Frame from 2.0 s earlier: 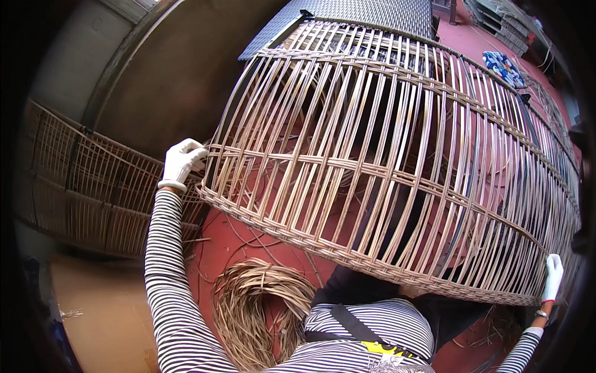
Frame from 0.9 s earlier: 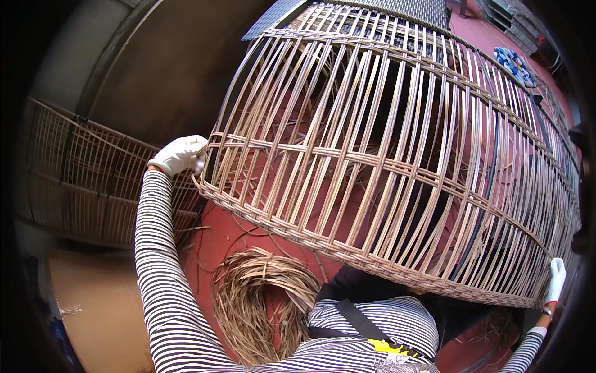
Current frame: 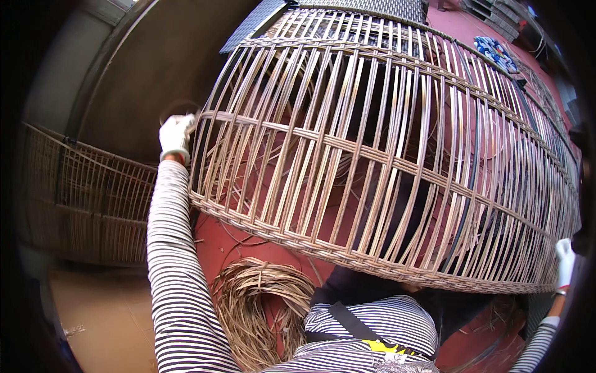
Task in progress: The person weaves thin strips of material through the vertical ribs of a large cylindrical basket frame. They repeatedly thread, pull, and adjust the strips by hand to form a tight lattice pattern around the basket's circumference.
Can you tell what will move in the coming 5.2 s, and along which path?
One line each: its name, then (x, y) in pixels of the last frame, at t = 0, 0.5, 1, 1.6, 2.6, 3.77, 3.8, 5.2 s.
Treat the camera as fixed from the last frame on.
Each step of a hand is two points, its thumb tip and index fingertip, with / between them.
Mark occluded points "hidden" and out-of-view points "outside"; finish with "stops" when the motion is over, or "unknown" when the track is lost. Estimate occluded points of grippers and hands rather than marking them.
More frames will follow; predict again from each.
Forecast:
thin rattan weaving strip: (382, 157) (373, 149) (428, 166) (490, 195) (564, 247) (463, 145) (464, 146) (530, 171)
left hand: (196, 113)/(192, 120) (213, 120)/(212, 118) (179, 100)/(176, 106) (417, 138)/(432, 128) unknown
right hand: (561, 243)/(560, 250) (575, 226)/(574, 233) (554, 241)/(553, 245) (561, 251)/(557, 252) unknown

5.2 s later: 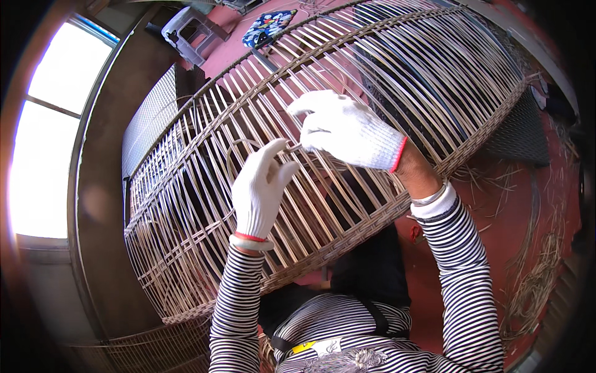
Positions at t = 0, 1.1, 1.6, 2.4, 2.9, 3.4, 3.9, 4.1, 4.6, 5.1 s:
large woven rattan frame: (307, 149) (307, 149) (307, 149) (307, 149) (307, 149) (307, 149) (307, 149) (321, 123) (333, 117) (335, 121)
thin rattan weaving strip: (244, 142) (267, 139) (269, 138) (277, 139) (349, 97) (354, 105) (385, 87) (382, 94) (376, 101) (403, 59)
left hand: (293, 164)/(282, 142) (313, 147)/(314, 159) (314, 144)/(309, 154) (333, 122)/(330, 141) (350, 103)/(349, 120) (355, 107)/(349, 124) (368, 105)/(361, 90) (365, 111)/(358, 96) (348, 115)/(348, 107) (398, 63)/(397, 69)
right hand: (307, 143)/(305, 136) (330, 133)/(330, 128) (327, 130)/(325, 131) (339, 116)/(331, 111) (369, 92)/(367, 94) (363, 98)/(360, 100) (414, 67)/(405, 66) (410, 83)/(405, 79) (402, 88)/(396, 86) (416, 48)/(407, 46)

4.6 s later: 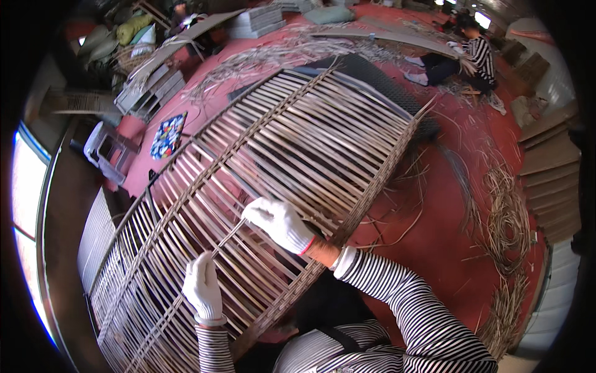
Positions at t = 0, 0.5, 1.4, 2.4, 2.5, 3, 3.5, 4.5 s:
thin rattan weaving strip: (228, 237) (238, 192) (230, 233) (246, 216) (239, 221) (243, 220) (251, 206) (264, 196)
left hand: (209, 257)/(207, 251) (231, 201)/(239, 200) (226, 243)/(226, 256) (243, 228)/(247, 236) (239, 229)/(244, 240) (241, 225)/(246, 235) (241, 214)/(236, 212) (253, 200)/(247, 197)
right hand: (249, 215)/(245, 212) (246, 175)/(241, 173) (242, 237)/(228, 216) (258, 202)/(258, 196) (254, 210)/(245, 198) (251, 209)/(243, 206) (259, 195)/(263, 195) (272, 185)/(273, 186)

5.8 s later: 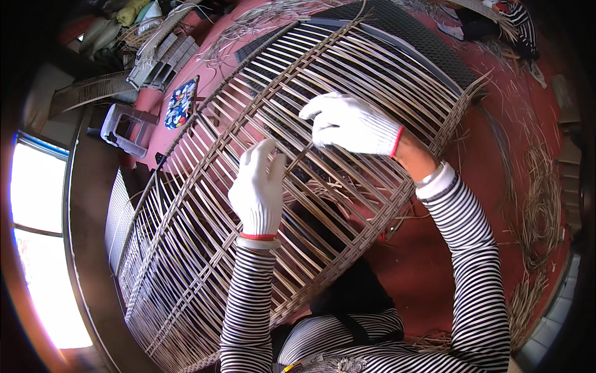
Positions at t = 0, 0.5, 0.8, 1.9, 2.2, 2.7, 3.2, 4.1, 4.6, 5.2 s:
large woven rattan frame: (253, 196) (253, 196) (253, 196) (253, 196) (253, 196) (253, 196) (253, 196) (239, 204) (258, 201) (258, 201)
thin rattan weaving strip: (298, 159) (278, 147) (299, 150) (319, 128) (340, 106) (332, 109) (336, 122) (342, 174) (361, 173) (393, 134)
left hand: (283, 155)/(268, 141) (278, 154)/(283, 165) (289, 156)/(291, 161) (300, 121)/(290, 117) (335, 110)/(336, 112) (329, 111)/(331, 128) (344, 276)/(342, 233) (288, 315)/(289, 293) (265, 329)/(259, 314) (377, 137)/(375, 144)
right hand: (315, 137)/(319, 138) (291, 144)/(284, 124) (305, 134)/(308, 135) (332, 100)/(335, 100) (348, 89)/(347, 90) (333, 107)/(319, 96) (402, 75)/(403, 78) (442, 123)/(442, 128) (449, 107)/(442, 108) (412, 122)/(398, 105)

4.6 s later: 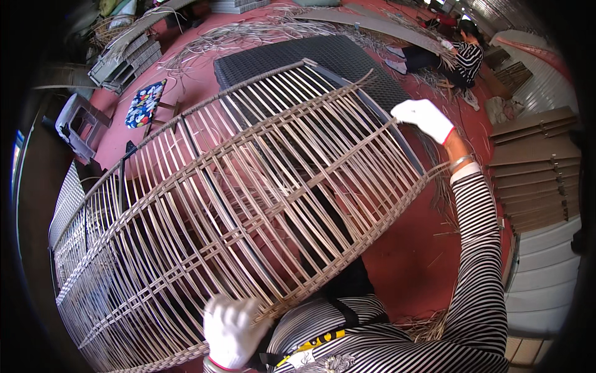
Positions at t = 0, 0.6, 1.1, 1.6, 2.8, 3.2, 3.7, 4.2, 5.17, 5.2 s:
thin rattan weaving strip: (331, 168) (372, 125) (318, 167) (335, 157) (342, 146) (335, 140) (367, 140) (343, 152) (344, 157) (347, 157)
left hand: (262, 318)/(258, 298) (364, 125)/(358, 132) (314, 171)/(307, 178) (330, 154)/(319, 162) (327, 169)/(315, 157) (310, 164)/(316, 151) (357, 135)/(360, 114) (336, 153)/(330, 161) (343, 158)/(338, 167) (347, 159)/(342, 166)
right hand: (400, 117)/(394, 118) (384, 117)/(375, 108) (334, 162)/(327, 151) (346, 154)/(340, 159) (386, 120)/(375, 122) (363, 110)/(357, 112) (394, 113)/(385, 111) (355, 145)/(354, 134) (349, 153)/(345, 153) (353, 153)/(349, 154)

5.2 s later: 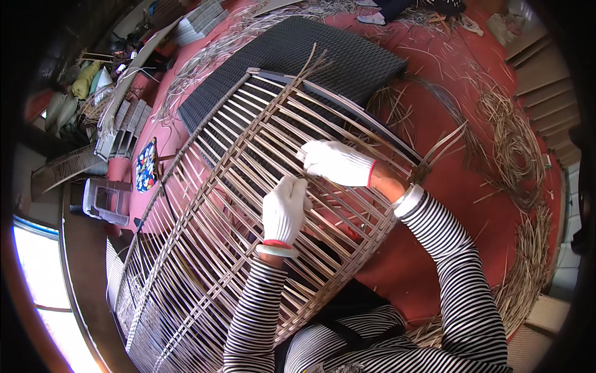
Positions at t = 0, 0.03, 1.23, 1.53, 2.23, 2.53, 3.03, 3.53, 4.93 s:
thin rattan weaving strip: (306, 174) (308, 174) (321, 162) (331, 140) (313, 149) (329, 148) (319, 132) (341, 128) (331, 106)
left hand: (301, 180)/(303, 188) (304, 180)/(306, 187) (283, 173)/(280, 162) (323, 144)/(327, 140) (316, 153)/(317, 165) (316, 140)/(304, 133) (323, 136)/(329, 151) (328, 141)/(321, 143) (329, 113)/(341, 119)
right hand: (311, 167)/(309, 167) (314, 167)/(313, 167) (348, 117)/(348, 124) (332, 127)/(332, 117) (325, 143)/(313, 136) (347, 117)/(350, 117) (333, 126)/(323, 116) (353, 106)/(349, 104) (370, 121)/(373, 120)

